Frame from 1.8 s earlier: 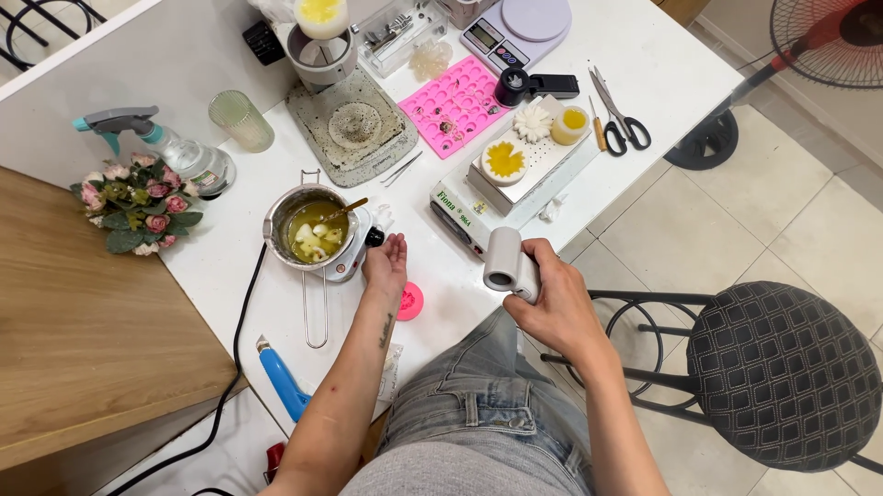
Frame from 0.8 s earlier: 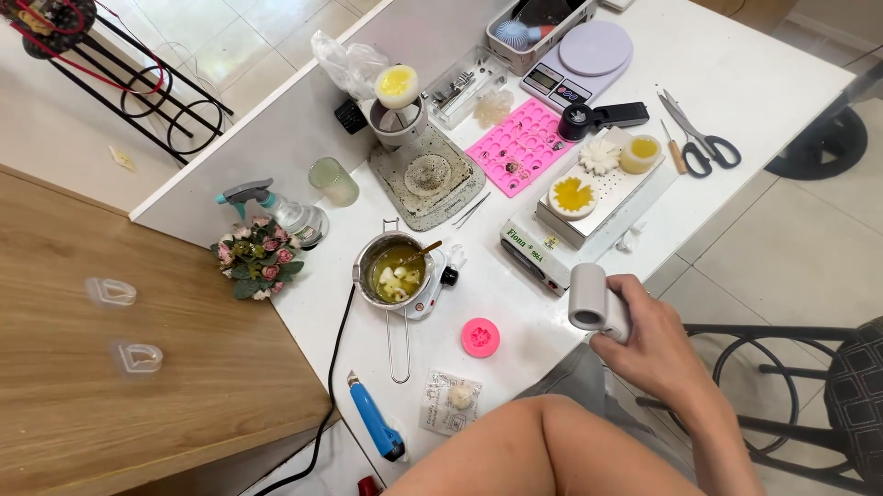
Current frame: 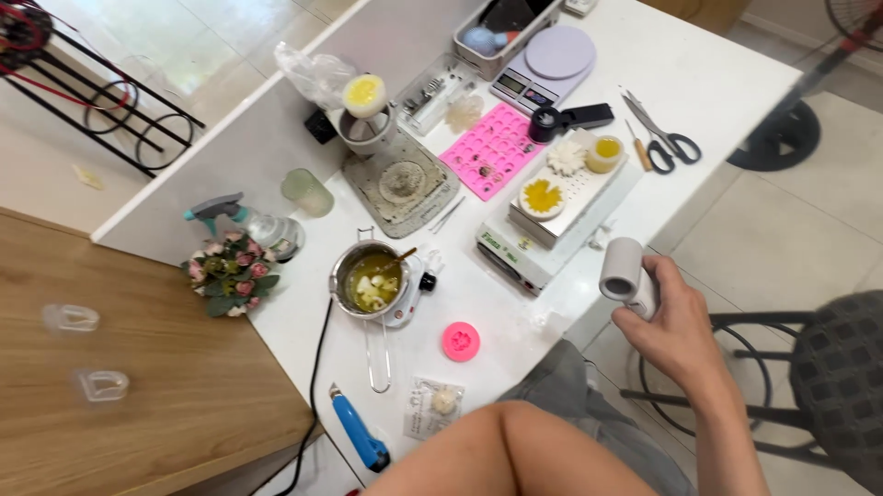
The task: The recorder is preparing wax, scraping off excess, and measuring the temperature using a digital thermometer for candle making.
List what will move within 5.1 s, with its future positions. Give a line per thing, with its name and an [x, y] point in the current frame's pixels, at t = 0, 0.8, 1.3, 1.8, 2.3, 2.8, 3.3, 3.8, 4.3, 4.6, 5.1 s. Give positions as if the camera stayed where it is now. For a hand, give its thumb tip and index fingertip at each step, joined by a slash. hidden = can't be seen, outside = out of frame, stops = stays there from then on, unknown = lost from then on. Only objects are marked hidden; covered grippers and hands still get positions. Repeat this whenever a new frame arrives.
grey handheld blower-shaped device: [626, 274] [610, 247] [619, 221] [617, 231] [621, 225] [629, 224] [623, 226] [626, 222] [629, 222] stops
left hand: [623, 350]/[661, 302] [492, 320]/[460, 260] [490, 325]/[459, 260] [493, 322]/[461, 257] [491, 322]/[460, 256] [492, 322]/[461, 256] stops
right hand: [619, 309]/[635, 265] [607, 278]/[616, 241] [614, 260]/[615, 226] [617, 265]/[618, 228] [609, 266]/[612, 229] [616, 260]/[621, 224] [614, 262]/[615, 225] [617, 262]/[618, 229] [618, 262]/[619, 231] stops

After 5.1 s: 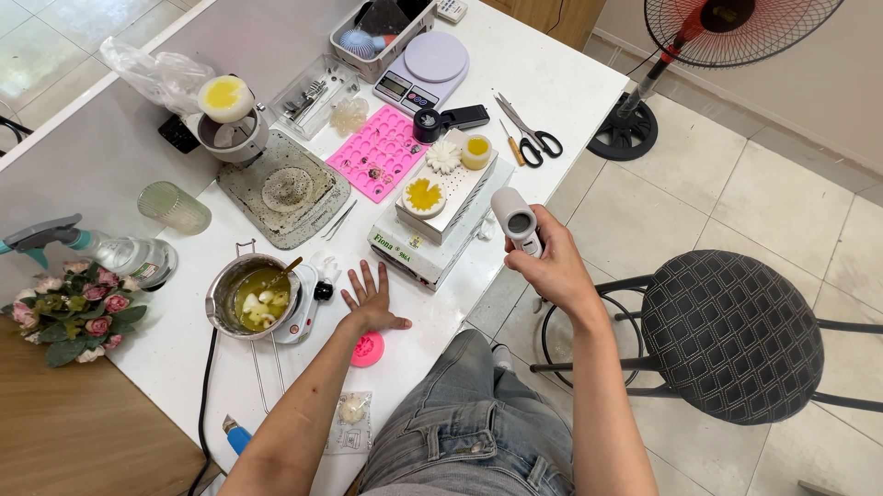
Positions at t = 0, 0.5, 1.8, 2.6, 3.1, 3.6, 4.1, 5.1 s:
grey handheld blower-shaped device: [516, 219] [516, 220] [518, 217] [518, 216] [487, 236] [441, 262] [484, 243] [497, 194]
right hand: [511, 258]/[510, 232] [511, 259]/[510, 233] [513, 256]/[510, 226] [513, 255]/[511, 227] [490, 273]/[486, 242] [451, 295]/[443, 260] [486, 279]/[479, 249] [502, 226]/[492, 213]

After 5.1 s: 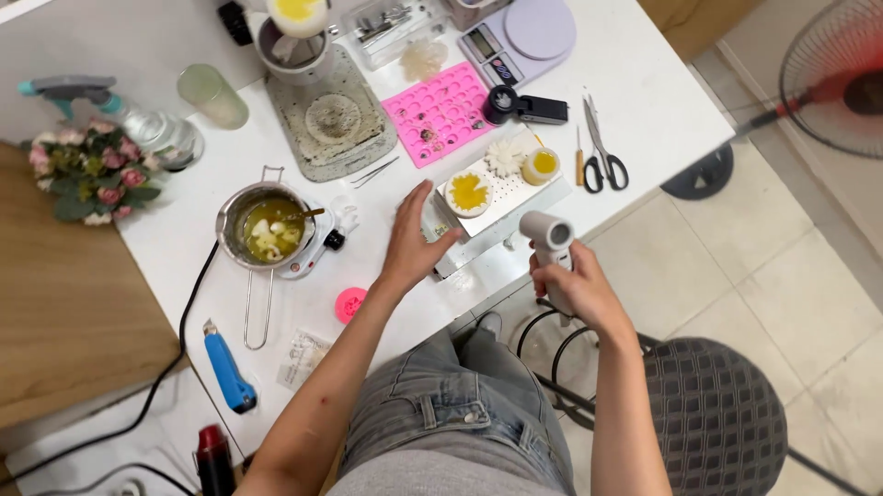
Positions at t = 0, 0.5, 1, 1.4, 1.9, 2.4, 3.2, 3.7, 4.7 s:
grey handheld blower-shaped device: [549, 236] [528, 158] [529, 167] [551, 233] [529, 295] [488, 294] [488, 298] [484, 284] [487, 275]
left hand: [457, 231]/[427, 183] [493, 219]/[438, 167] [496, 214]/[444, 167] [495, 216]/[444, 168] [494, 219]/[446, 171] stops
right hand: [541, 273]/[535, 253] [535, 190]/[514, 173] [540, 203]/[518, 185] [565, 266]/[545, 238] [544, 328]/[522, 289] [491, 330]/[485, 286] [491, 335]/[487, 292] [491, 321]/[485, 284] [493, 312]/[486, 275]

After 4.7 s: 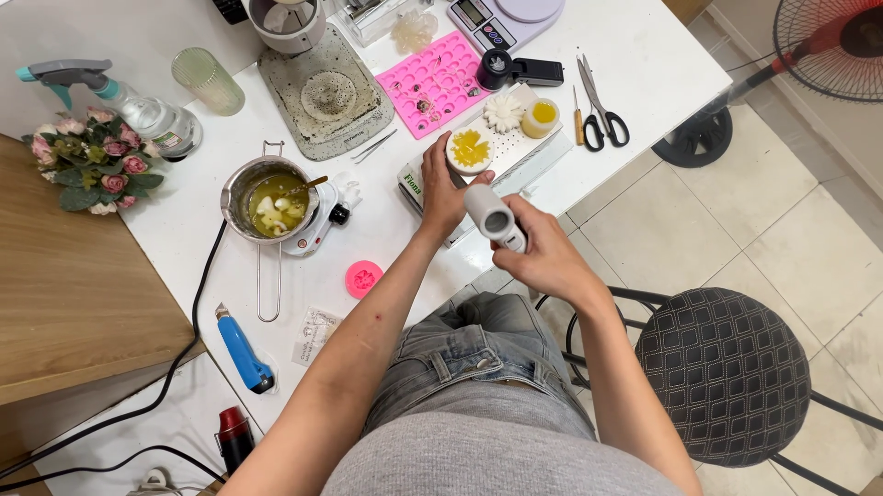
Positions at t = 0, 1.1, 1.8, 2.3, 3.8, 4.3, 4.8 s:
grey handheld blower-shaped device: [493, 218] [504, 209] [508, 190] [512, 274] [602, 164] [599, 161] [611, 166]
left hand: [493, 176]/[447, 131] [490, 176]/[447, 131] [490, 179]/[448, 133] [495, 177]/[439, 128] [544, 136]/[530, 91] [515, 113]/[500, 75] [516, 121]/[513, 66]
right hand: [500, 254]/[491, 219] [508, 246]/[501, 217] [510, 227]/[505, 203] [524, 308]/[508, 281] [616, 195]/[597, 166] [615, 194]/[592, 162] [626, 199]/[604, 166]

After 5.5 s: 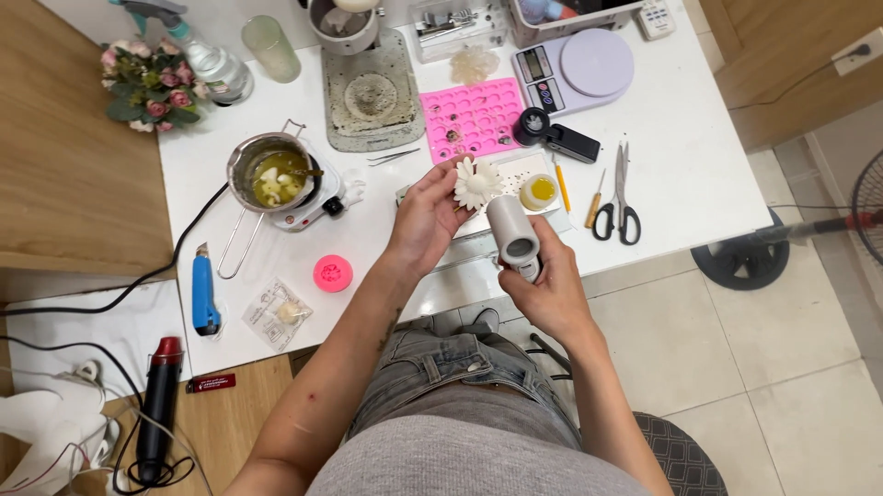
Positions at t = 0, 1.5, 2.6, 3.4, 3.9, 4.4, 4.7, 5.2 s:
grey handheld blower-shaped device: [515, 234] [570, 277] [575, 279] [570, 279] [430, 276] [386, 262] [444, 278] [453, 282]
white wax flower: [476, 183] hidden hidden [510, 175] stops
left hand: [449, 169]/[470, 156] [519, 211]/[552, 162] [521, 220]/[543, 174] [482, 205]/[478, 193] [454, 307]/[467, 265] [415, 278]/[409, 287] [476, 295]/[462, 305] [486, 297]/[473, 306]
right hand: [502, 274]/[499, 224] [556, 313]/[556, 284] [559, 314]/[560, 284] [553, 314]/[557, 282] [420, 328]/[447, 262] [642, 176]/[602, 166] [612, 139]/[566, 138] [584, 143]/[544, 145]

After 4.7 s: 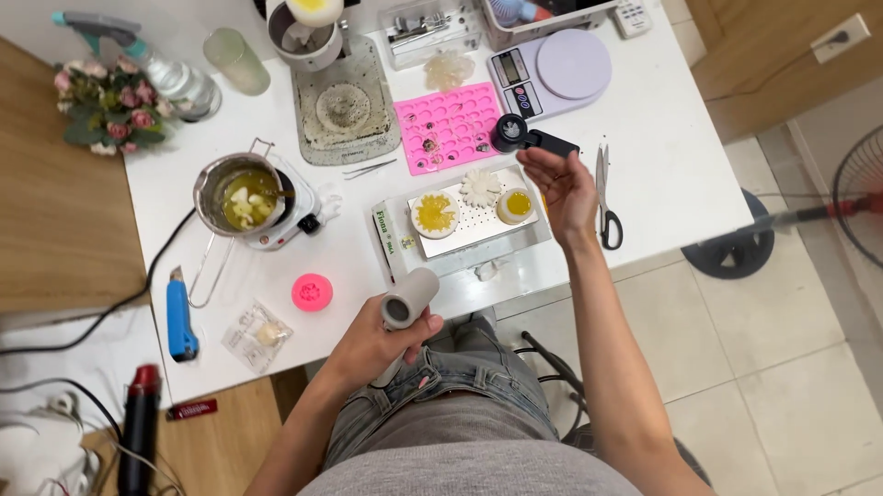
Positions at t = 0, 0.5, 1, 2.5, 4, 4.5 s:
grey handheld blower-shaped device: [407, 303] [416, 307] [418, 309] [415, 294] [419, 289] [420, 288]
left hand: [440, 320]/[427, 330] [449, 322]/[438, 330] [450, 328]/[439, 333] [447, 316]/[444, 312] stops
right hand: [576, 151]/[531, 150] [550, 154]/[510, 156] [542, 156]/[505, 162] stops

